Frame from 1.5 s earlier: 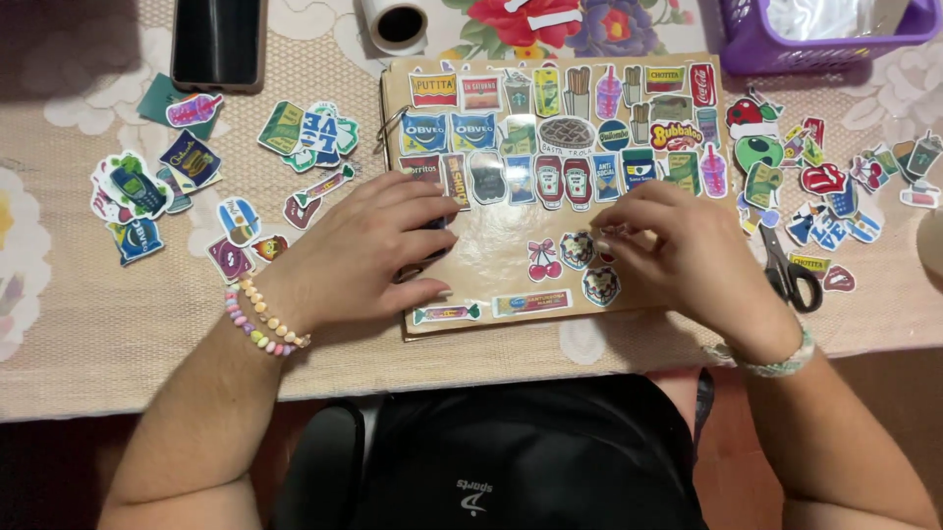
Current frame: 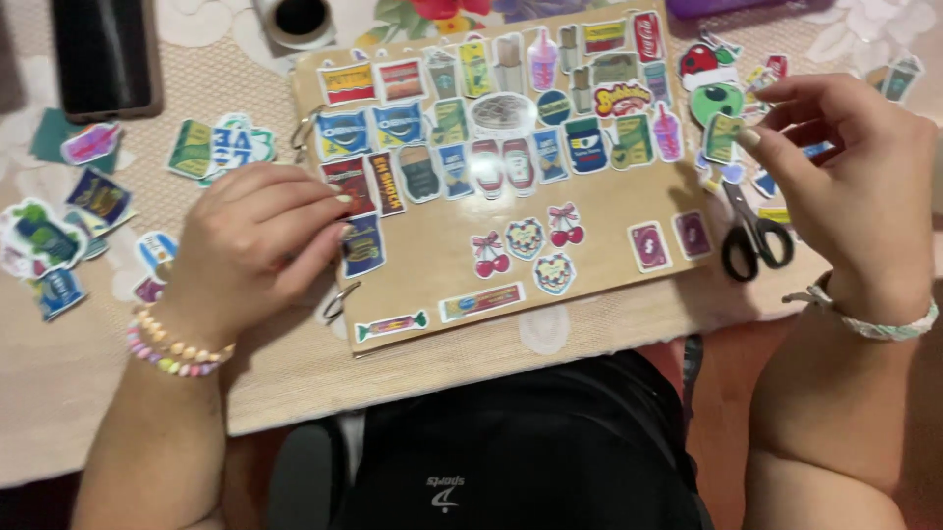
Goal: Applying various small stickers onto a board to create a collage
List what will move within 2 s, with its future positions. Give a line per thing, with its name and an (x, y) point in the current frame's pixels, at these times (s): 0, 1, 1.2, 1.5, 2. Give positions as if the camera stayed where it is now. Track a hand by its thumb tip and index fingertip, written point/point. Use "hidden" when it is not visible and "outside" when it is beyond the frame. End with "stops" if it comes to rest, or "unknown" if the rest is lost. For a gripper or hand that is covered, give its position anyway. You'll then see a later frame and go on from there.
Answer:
left hand: (345, 222)/(348, 210) (602, 272)/(628, 207) (604, 301)/(634, 217) (485, 315)/(481, 288) (245, 302)/(251, 284)
right hand: (749, 126)/(762, 97) (654, 259)/(654, 223) (656, 258)/(654, 230) (715, 188)/(720, 153) (645, 83)/(634, 58)

